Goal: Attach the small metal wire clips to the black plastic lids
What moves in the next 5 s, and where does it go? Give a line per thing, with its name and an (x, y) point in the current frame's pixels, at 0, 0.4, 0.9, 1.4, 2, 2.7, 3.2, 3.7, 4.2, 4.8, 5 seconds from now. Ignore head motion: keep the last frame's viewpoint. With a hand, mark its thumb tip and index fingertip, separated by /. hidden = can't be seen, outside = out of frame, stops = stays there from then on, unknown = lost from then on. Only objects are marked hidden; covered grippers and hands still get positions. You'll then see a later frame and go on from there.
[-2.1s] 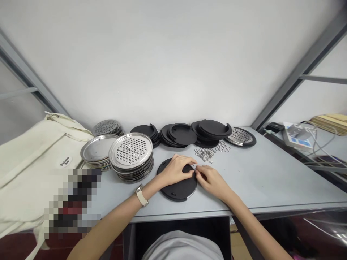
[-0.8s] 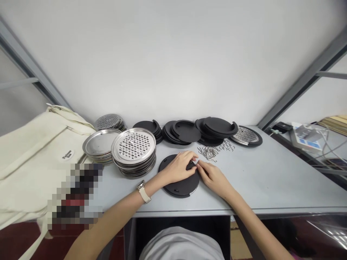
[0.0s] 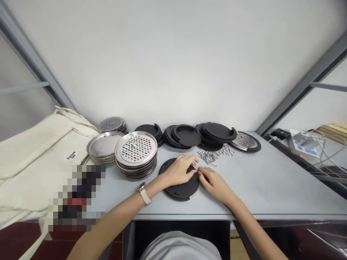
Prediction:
left hand: (196, 171)/(200, 164) (193, 172)/(201, 165) (194, 172)/(202, 162) (192, 170)/(200, 162) (193, 169)/(195, 165) (194, 169)/(196, 167) (191, 167)/(197, 163) (192, 168)/(197, 162) (191, 161)/(194, 163) stops
right hand: (199, 173)/(201, 180) (199, 173)/(202, 180) (200, 173)/(202, 181) (203, 167)/(204, 174) (197, 170)/(199, 177) (198, 170)/(201, 178) (200, 168)/(203, 177) (197, 166)/(196, 173) (196, 167)/(195, 174) (192, 165)/(199, 175) (192, 165)/(198, 174)

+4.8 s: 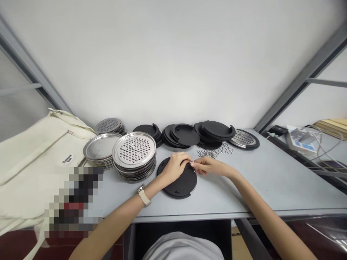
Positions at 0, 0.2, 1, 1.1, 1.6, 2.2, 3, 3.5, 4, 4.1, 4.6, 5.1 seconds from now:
left hand: (188, 160)/(194, 163) (188, 160)/(194, 163) (189, 161)/(192, 163) (189, 161)/(192, 163) (188, 161)/(194, 163) (189, 161)/(192, 163) (191, 170)/(185, 166) stops
right hand: (191, 165)/(199, 174) (191, 165)/(198, 173) (191, 165)/(197, 169) (191, 165)/(196, 168) (192, 167)/(193, 168) (193, 163)/(197, 168) stops

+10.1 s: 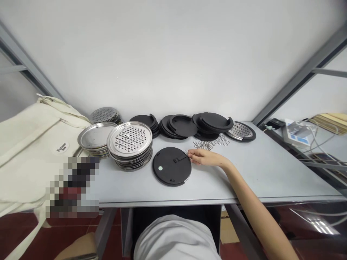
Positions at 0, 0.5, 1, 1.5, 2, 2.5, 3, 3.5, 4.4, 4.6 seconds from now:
small metal wire clip: (185, 157) (185, 156) (187, 152) stops
right hand: (189, 157)/(194, 162) (190, 156)/(194, 161) (190, 155)/(196, 159) (190, 152)/(196, 154) (189, 151)/(192, 156) stops

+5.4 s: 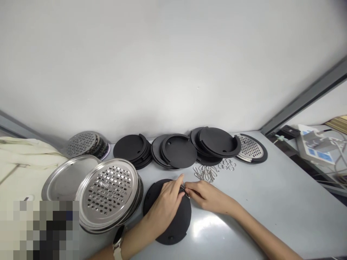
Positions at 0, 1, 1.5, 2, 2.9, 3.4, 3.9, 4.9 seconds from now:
left hand: (183, 194)/(186, 177) (182, 193)/(187, 184) (182, 193)/(188, 186) (183, 194)/(188, 185) (183, 193)/(189, 186) (183, 193)/(189, 187) (183, 193)/(188, 181) (184, 195)/(191, 186)

